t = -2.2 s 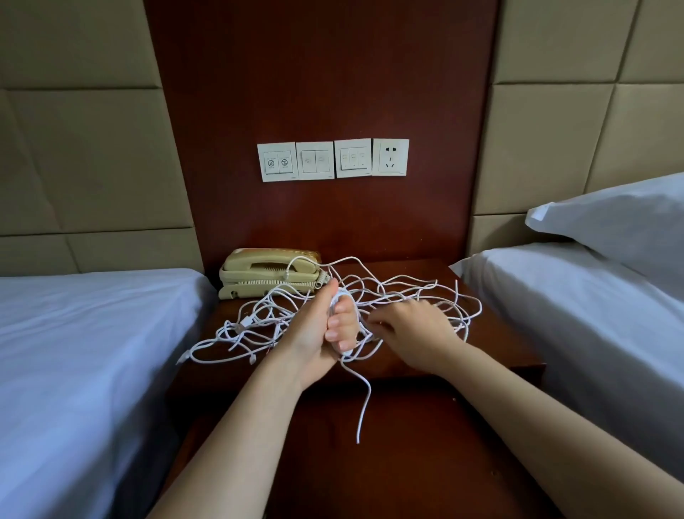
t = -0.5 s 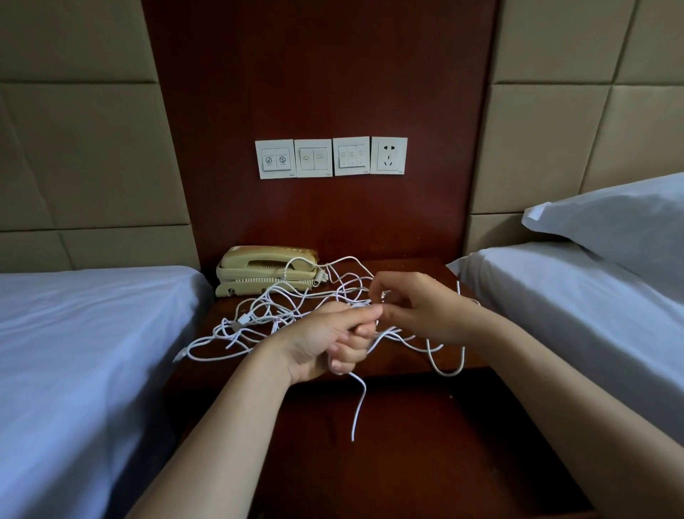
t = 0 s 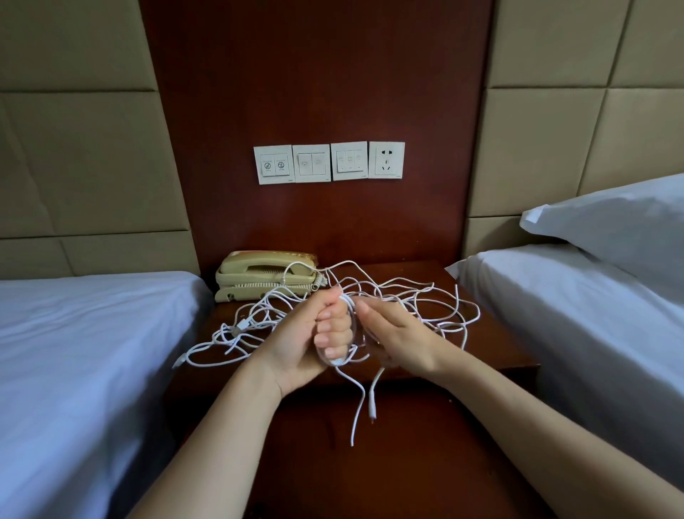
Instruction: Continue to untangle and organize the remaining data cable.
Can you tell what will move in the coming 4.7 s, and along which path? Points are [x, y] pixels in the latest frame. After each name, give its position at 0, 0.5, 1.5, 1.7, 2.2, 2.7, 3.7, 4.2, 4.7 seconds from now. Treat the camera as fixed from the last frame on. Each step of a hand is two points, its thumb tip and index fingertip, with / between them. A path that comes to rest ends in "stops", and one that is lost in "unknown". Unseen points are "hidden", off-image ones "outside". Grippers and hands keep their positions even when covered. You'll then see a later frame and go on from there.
white data cable: [348, 332] [346, 338] [348, 325] [332, 324] [328, 312] [339, 337] [337, 308] [337, 327] [375, 334]
left hand: [345, 289]/[323, 317] [347, 284]/[343, 327] [317, 288]/[347, 328] [296, 278]/[313, 328] [297, 273]/[306, 314] [328, 290]/[324, 329] [305, 276]/[312, 312] [320, 298]/[318, 327] [369, 299]/[369, 341]
right hand: [356, 304]/[347, 324] [345, 298]/[358, 330] [360, 295]/[363, 327] [349, 292]/[355, 332] [339, 329]/[348, 351] [325, 327]/[347, 335] [334, 327]/[329, 344] [324, 347]/[342, 356] [360, 286]/[374, 326]

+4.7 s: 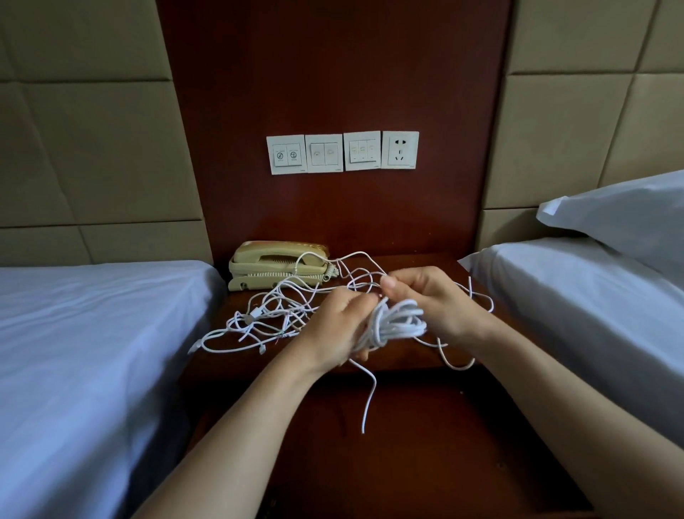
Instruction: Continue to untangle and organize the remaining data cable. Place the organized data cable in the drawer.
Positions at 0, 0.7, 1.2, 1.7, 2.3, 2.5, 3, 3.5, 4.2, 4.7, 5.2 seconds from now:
white data cable: [389, 323] [360, 283] [338, 289] [358, 302] [356, 313] [356, 322] [359, 316] [344, 311] [340, 361] [283, 447] [291, 497]
left hand: [383, 289]/[382, 329] [329, 264]/[372, 305] [308, 265]/[341, 293] [335, 274]/[370, 297] [339, 287]/[367, 324] [338, 287]/[367, 319] [332, 281]/[362, 308] [324, 291]/[356, 309] [330, 322]/[361, 359] [284, 418]/[285, 422] [290, 466]/[286, 471]
right hand: [374, 275]/[388, 315] [361, 304]/[366, 302] [361, 285]/[354, 299] [355, 293]/[362, 302] [361, 324]/[358, 309] [359, 326]/[357, 311] [359, 301]/[354, 309] [354, 306]/[356, 309] [352, 330]/[353, 338] [297, 405]/[303, 410] [298, 459]/[306, 463]

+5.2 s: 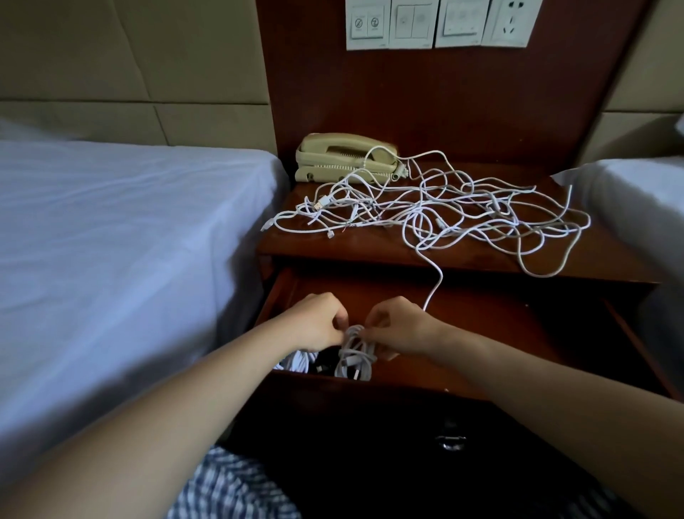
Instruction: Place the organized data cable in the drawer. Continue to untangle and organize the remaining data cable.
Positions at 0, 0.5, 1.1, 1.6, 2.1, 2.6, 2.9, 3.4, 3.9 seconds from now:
white data cable: [356, 354] [363, 342] stops
white data cable: hidden hidden [429, 262] [391, 216] [401, 146] [376, 144] [415, 155] [411, 178] [453, 172]
left hand: [353, 334]/[348, 338] [367, 294]/[364, 296] [427, 242]/[410, 239] [374, 185]/[383, 186] [389, 126]/[404, 133] [329, 131]/[343, 138] [360, 148]/[373, 164] [387, 166]/[394, 188] [431, 162]/[432, 189]
right hand: [359, 331]/[366, 336] [378, 291]/[377, 297] [487, 220]/[488, 236] [482, 218]/[488, 203] [413, 196]/[420, 153] [428, 134]/[428, 143] [491, 112]/[495, 116] [526, 205]/[522, 194] [495, 159]/[472, 146]

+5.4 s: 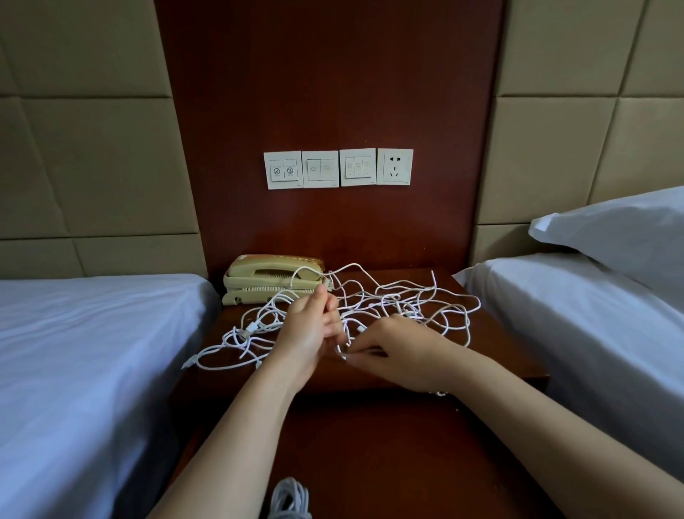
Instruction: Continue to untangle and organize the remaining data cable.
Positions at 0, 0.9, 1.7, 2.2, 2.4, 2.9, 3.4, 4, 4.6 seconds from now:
white data cable: [341, 345] [369, 309] [358, 291] [346, 336] [340, 340] [333, 330] [318, 321] [352, 313] [357, 322]
left hand: [324, 280]/[332, 307] [368, 292]/[363, 325] [348, 287]/[341, 323] [331, 281]/[333, 306] [317, 280]/[324, 300] [294, 278]/[314, 292] [258, 273]/[285, 289] [335, 317]/[346, 340] [363, 295]/[361, 344]
right hand: [340, 352]/[360, 371] [369, 287]/[398, 308] [393, 282]/[404, 304] [349, 355]/[341, 363] [343, 359]/[341, 363] [340, 336]/[364, 353] [346, 314]/[364, 349] [380, 262]/[376, 296] [384, 293]/[396, 322]

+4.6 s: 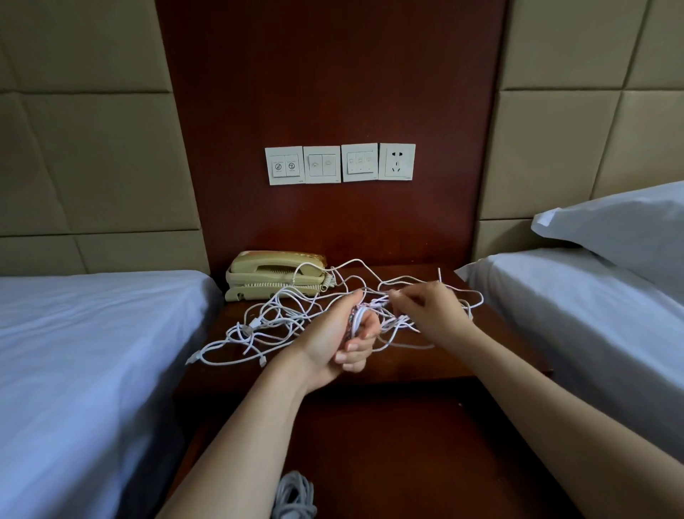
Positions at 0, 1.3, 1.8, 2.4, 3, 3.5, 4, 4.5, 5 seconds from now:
white data cable: [361, 317] [353, 327] [357, 307] [336, 322] [342, 329] [362, 327] [343, 284] [314, 275] [313, 271]
tangle of white cables: [337, 312] [337, 312] [337, 312] [337, 312] [337, 312] [337, 312] [337, 312] [337, 312] [366, 311]
left hand: [367, 290]/[366, 338] [342, 276]/[370, 328] [362, 280]/[362, 319] [322, 276]/[340, 297] [327, 282]/[358, 320] [374, 295]/[378, 333] [330, 281]/[330, 296] [293, 279]/[295, 293] [285, 277]/[291, 293]
right hand: [388, 288]/[400, 316] [360, 289]/[367, 314] [366, 282]/[378, 311] [347, 341]/[357, 356] [347, 343]/[350, 342] [368, 313]/[374, 318] [401, 316]/[398, 330] [410, 277]/[406, 290] [422, 264]/[415, 255]

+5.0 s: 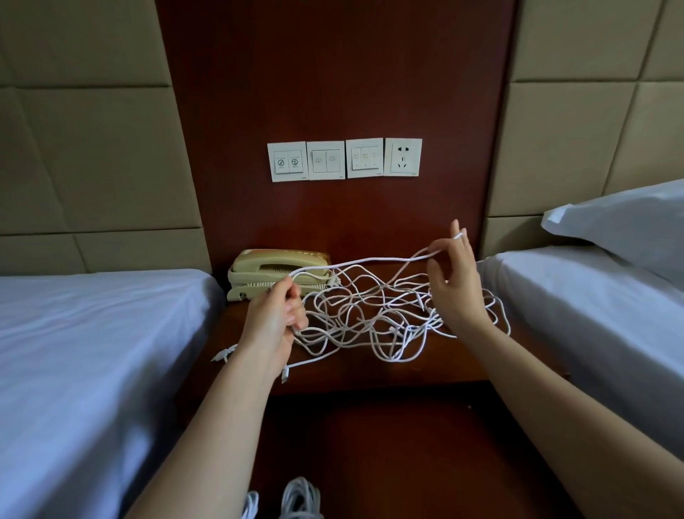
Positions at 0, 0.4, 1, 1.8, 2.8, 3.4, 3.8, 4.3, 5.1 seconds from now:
white data cable: [318, 271] [320, 274] [324, 273] [325, 284] [359, 310] [333, 312] [371, 332] [370, 326] [347, 323]
tangle of white cables: [376, 315] [381, 314] [391, 315] [384, 320] [398, 323] stops
left hand: [289, 277]/[295, 294] [313, 279]/[320, 301] [296, 277]/[307, 299] [319, 281]/[326, 309] [370, 276]/[373, 318] [322, 271]/[347, 294] [361, 278]/[400, 325] [375, 282]/[391, 321] [330, 274]/[358, 309]
right hand: [432, 263]/[425, 254] [429, 303]/[419, 281] [475, 265]/[478, 260] [403, 338]/[386, 290] [371, 298]/[378, 330] [346, 337]/[367, 354] [367, 288]/[379, 306] [382, 309]/[396, 335] [355, 330]/[363, 334]

